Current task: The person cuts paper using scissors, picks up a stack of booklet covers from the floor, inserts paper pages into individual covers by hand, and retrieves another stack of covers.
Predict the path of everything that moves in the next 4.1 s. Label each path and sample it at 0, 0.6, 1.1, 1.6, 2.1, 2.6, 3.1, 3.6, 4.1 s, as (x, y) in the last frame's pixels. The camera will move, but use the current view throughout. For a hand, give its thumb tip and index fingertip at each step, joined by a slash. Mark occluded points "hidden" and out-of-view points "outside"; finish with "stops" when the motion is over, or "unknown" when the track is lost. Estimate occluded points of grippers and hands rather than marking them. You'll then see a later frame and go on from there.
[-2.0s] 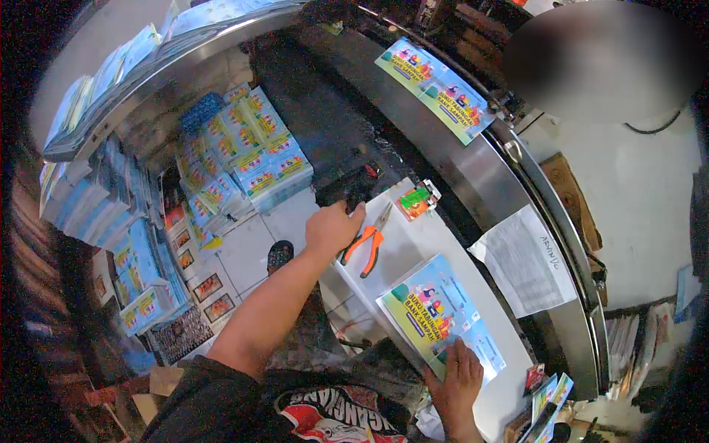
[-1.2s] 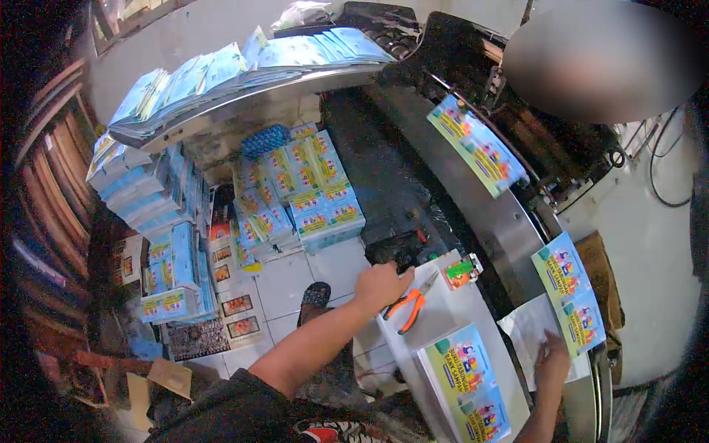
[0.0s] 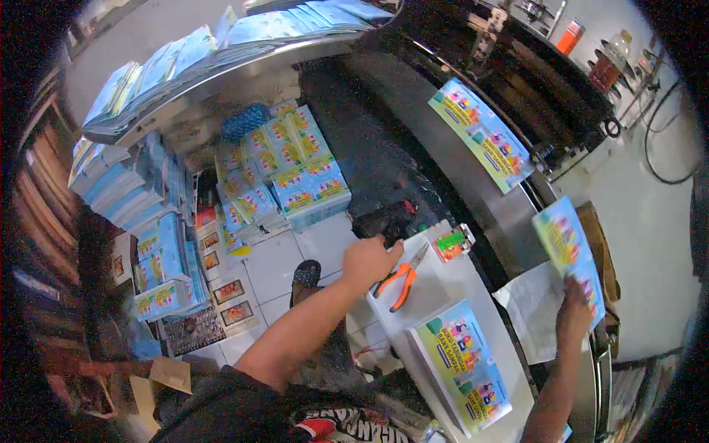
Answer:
blue and yellow booklet: (568, 260) (486, 138) (486, 138) (486, 138) hidden hidden hidden hidden hidden
blue and yellow booklet: (463, 365) (466, 359) (636, 265) (486, 140) (486, 140) (486, 140) (486, 140) hidden hidden
blue and yellow booklet: hidden hidden (465, 364) (465, 364) (475, 356) (609, 223) (488, 143) stops
left hand: (400, 244)/(378, 250) (428, 247)/(418, 228) (419, 240)/(404, 199) (402, 236)/(384, 228) (400, 239)/(384, 241) stops
right hand: (572, 295)/(572, 282) (454, 408)/(479, 382) (641, 318)/(654, 298) (508, 372)/(516, 358) (469, 408)/(478, 389) (612, 298)/(617, 273) (448, 406)/(474, 383) (454, 404)/(479, 383) (473, 400)/(479, 384)

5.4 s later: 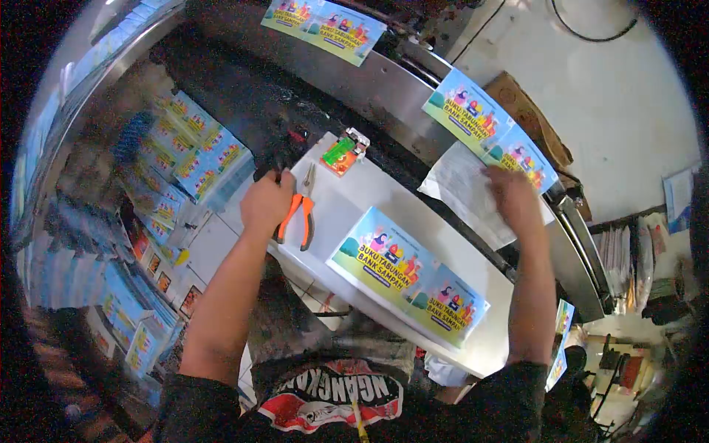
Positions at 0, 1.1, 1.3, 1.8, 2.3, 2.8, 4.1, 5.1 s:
blue and yellow booklet: (410, 277) (400, 270) (399, 271) (556, 114) (488, 140) (488, 140) (488, 140) hidden
blue and yellow booklet: hidden hidden hidden (402, 277) (402, 277) (398, 272) (392, 64) (392, 64)
blue and yellow booklet: hidden hidden hidden hidden hidden hidden (401, 268) (339, 37)
right hand: (499, 181)/(494, 166) (425, 327)/(432, 294) (427, 328)/(427, 300) (607, 180)/(609, 149) (438, 292)/(448, 262) (418, 335)/(430, 296) (425, 321)/(432, 290) (426, 319)/(440, 283)

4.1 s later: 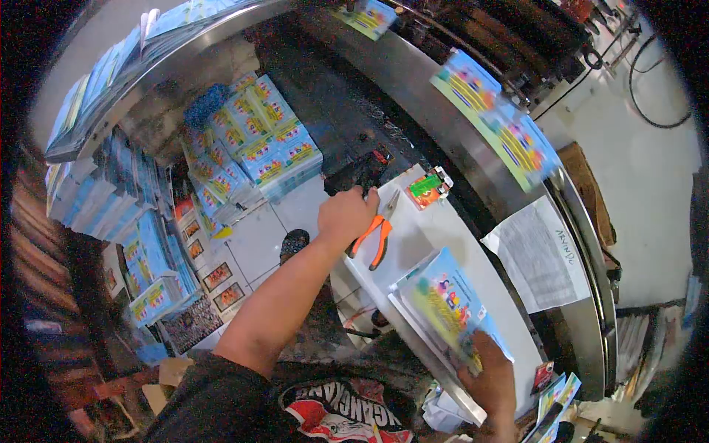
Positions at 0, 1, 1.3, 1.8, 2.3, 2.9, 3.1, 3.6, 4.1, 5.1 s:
blue and yellow booklet: (454, 310) (446, 74) (446, 74) (446, 74) (446, 74) (446, 74) (446, 74) (446, 74) hidden hidden
blue and yellow booklet: hidden (449, 313) (449, 311) (444, 316) (466, 319) (564, 217) stops
blue and yellow booklet: hidden hidden hidden hidden hidden (453, 317) (453, 317) (446, 314) (598, 212) (443, 71)
right hand: (462, 364)/(477, 338) (463, 362)/(485, 332) (453, 368)/(477, 337) (428, 373)/(457, 346) (515, 352)/(517, 344) (521, 304)/(528, 293) (446, 369)/(468, 341) (448, 368)/(474, 338) (633, 278)/(644, 253) (455, 363)/(475, 334)

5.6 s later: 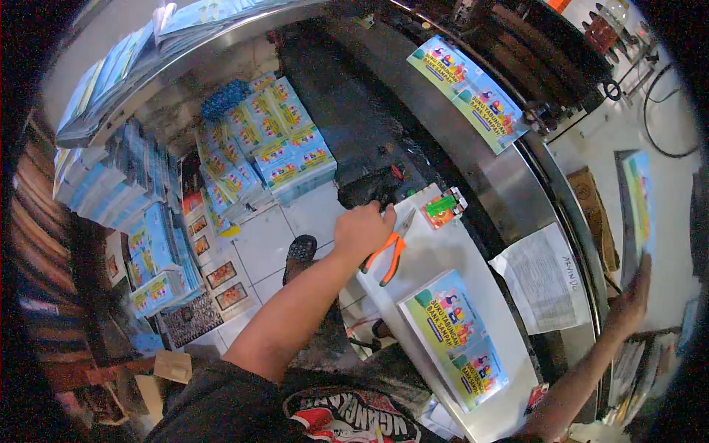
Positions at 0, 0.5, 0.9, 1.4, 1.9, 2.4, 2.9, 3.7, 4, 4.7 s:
blue and yellow booklet: (637, 216) (472, 95) (472, 95) (472, 95) (472, 95) (472, 95) hidden hidden hidden hidden
blue and yellow booklet: (456, 338) (456, 338) (455, 333) (639, 220) (574, 250) (574, 250) (574, 250) (574, 250) hidden hidden
blue and yellow booklet: hidden hidden hidden (456, 343) (456, 343) (458, 337) (660, 231) (479, 100) stops
blue and yellow booklet: hidden hidden hidden hidden hidden hidden (456, 340) (456, 340) (462, 337) (450, 355)
left hand: (391, 208)/(374, 217) (390, 209)/(373, 217) (390, 209)/(373, 216) (391, 207)/(374, 214) (397, 290)/(446, 252) outside outside/(563, 427) (384, 196)/(368, 194) (385, 201)/(367, 207) (385, 202)/(370, 210)
right hand: (633, 283)/(644, 256) (470, 370)/(493, 342) (456, 382)/(475, 356) (641, 287)/(647, 266) (487, 351)/(501, 327) (454, 374)/(470, 354) (642, 285)/(658, 266) (450, 382)/(475, 352) (446, 388)/(470, 356) (430, 386)/(460, 364)

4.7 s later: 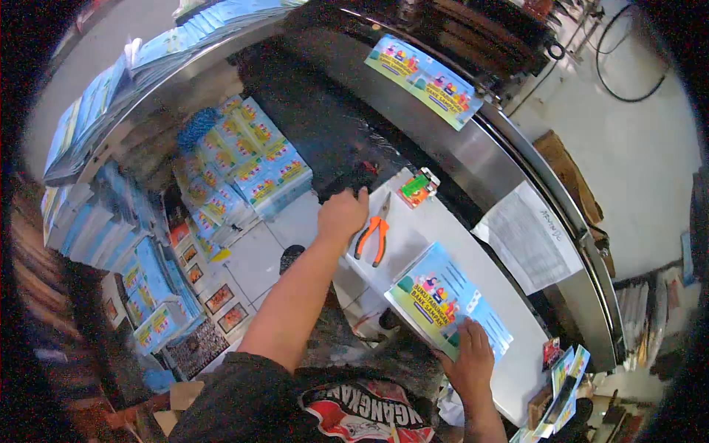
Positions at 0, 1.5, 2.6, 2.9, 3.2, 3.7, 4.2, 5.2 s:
blue and yellow booklet: (449, 307) (416, 81) (416, 81) (416, 81) (416, 81) hidden hidden hidden
blue and yellow booklet: hidden (454, 300) (547, 145) (424, 82) stops
blue and yellow booklet: hidden hidden (452, 300) (452, 300) (452, 300) (452, 295) (452, 292) (535, 185)
right hand: (441, 356)/(464, 328) (454, 353)/(480, 317) (581, 211)/(577, 189) (491, 305)/(497, 285) (453, 353)/(473, 319) (450, 353)/(471, 318) (457, 346)/(470, 320) (452, 352)/(470, 320)

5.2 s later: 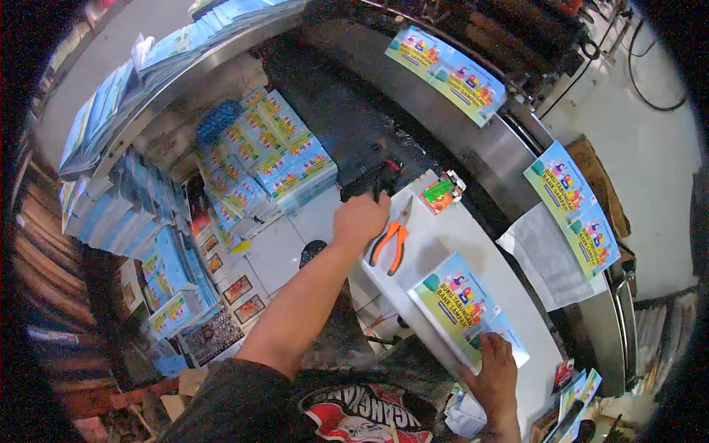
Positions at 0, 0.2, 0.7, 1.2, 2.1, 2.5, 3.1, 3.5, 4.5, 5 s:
blue and yellow booklet: (468, 315) (468, 316) (460, 318) (498, 313) (450, 79) (450, 79) (450, 79) (450, 79) hidden hidden
blue and yellow booklet: hidden hidden hidden hidden (467, 326) (439, 313) (566, 194) (414, 60) stops
blue and yellow booklet: hidden hidden hidden hidden hidden hidden (468, 322) (462, 319) (576, 197) (554, 181)
right hand: (461, 371)/(484, 339) (461, 372)/(485, 340) (452, 372)/(474, 345) (559, 329)/(563, 318) (461, 371)/(484, 344) (484, 362)/(495, 340) (589, 243)/(586, 224) (462, 370)/(486, 342) (593, 247)/(587, 224) (462, 364)/(486, 334)

